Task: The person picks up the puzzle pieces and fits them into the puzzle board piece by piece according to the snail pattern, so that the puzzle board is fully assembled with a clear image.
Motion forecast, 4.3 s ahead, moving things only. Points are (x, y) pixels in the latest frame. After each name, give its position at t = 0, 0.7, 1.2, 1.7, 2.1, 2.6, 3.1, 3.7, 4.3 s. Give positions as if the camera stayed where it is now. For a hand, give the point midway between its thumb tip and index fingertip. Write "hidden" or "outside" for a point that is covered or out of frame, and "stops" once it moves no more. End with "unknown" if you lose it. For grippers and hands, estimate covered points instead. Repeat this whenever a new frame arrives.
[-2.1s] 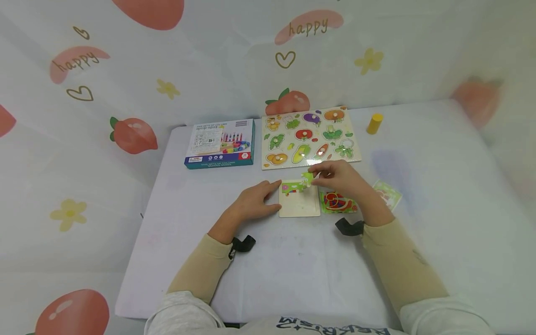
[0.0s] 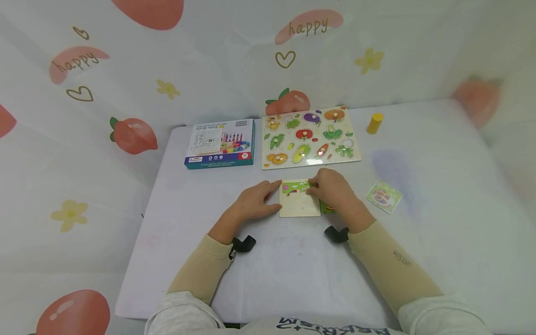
right hand: (307, 189) (306, 191) (304, 191) (304, 186) (310, 176) (321, 169) (333, 177) (331, 196) (327, 199)

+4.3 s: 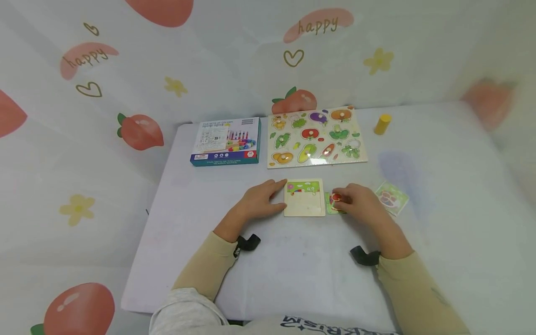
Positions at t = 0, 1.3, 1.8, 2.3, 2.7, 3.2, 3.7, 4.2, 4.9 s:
green and red snail-shell edge puzzle piece: (332, 197) (333, 197) (336, 193) (346, 183) (348, 173) (340, 168) (320, 173) (297, 181) (294, 190)
right hand: (333, 200) (333, 200) (337, 197) (347, 186) (350, 175) (342, 169) (322, 174) (296, 182) (291, 193)

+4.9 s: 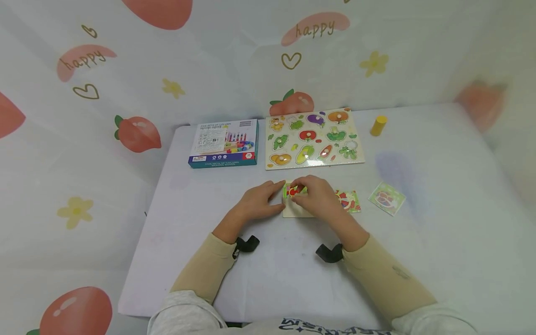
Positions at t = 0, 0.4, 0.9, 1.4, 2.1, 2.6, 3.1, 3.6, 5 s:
right hand: (289, 193) (291, 197) (292, 199) (292, 203) (291, 202) (289, 201) (286, 201) (286, 200) (313, 180)

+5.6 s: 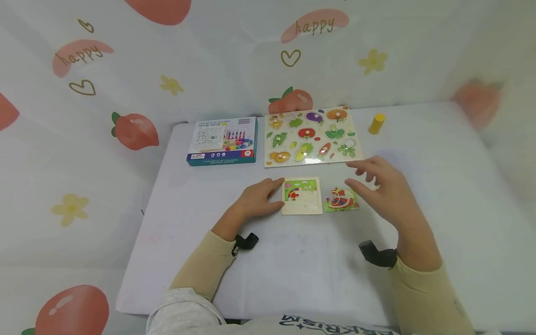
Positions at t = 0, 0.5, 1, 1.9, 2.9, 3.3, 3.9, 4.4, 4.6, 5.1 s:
red snail-shell center puzzle piece: (340, 194) (340, 194) (340, 194) (340, 193) (343, 186) (340, 182) (322, 182) (312, 187) (309, 190) (300, 194)
right hand: (345, 174) (343, 186) (338, 192) (336, 196) (343, 188) (340, 182) (323, 182) (311, 187) (308, 190) (301, 194)

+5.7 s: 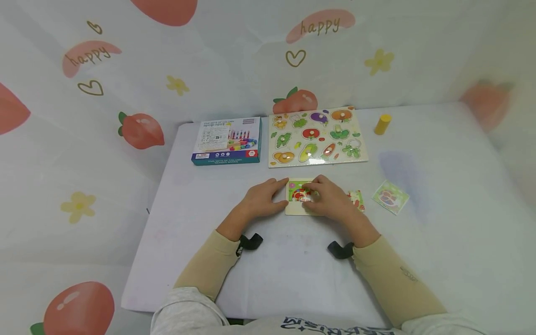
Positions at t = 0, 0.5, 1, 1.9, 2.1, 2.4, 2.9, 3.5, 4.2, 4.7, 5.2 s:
right hand: (301, 197) (300, 196) (299, 197) (305, 191) (310, 190) (322, 186) (345, 184) (357, 193) (358, 198) stops

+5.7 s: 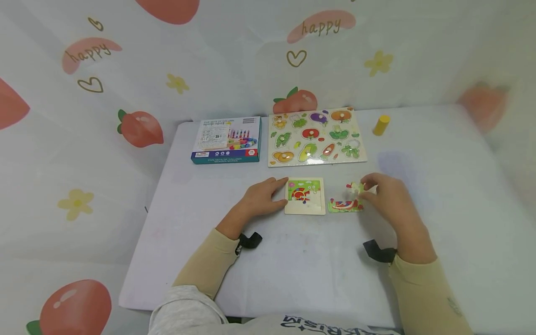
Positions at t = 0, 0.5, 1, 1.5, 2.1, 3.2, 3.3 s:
green and cream snail-head puzzle piece: (356, 188) (357, 177) (354, 173) (342, 171) (319, 183) (316, 193) (316, 193)
right hand: (359, 192) (361, 181) (358, 175) (344, 174) (322, 183) (317, 197) (317, 197)

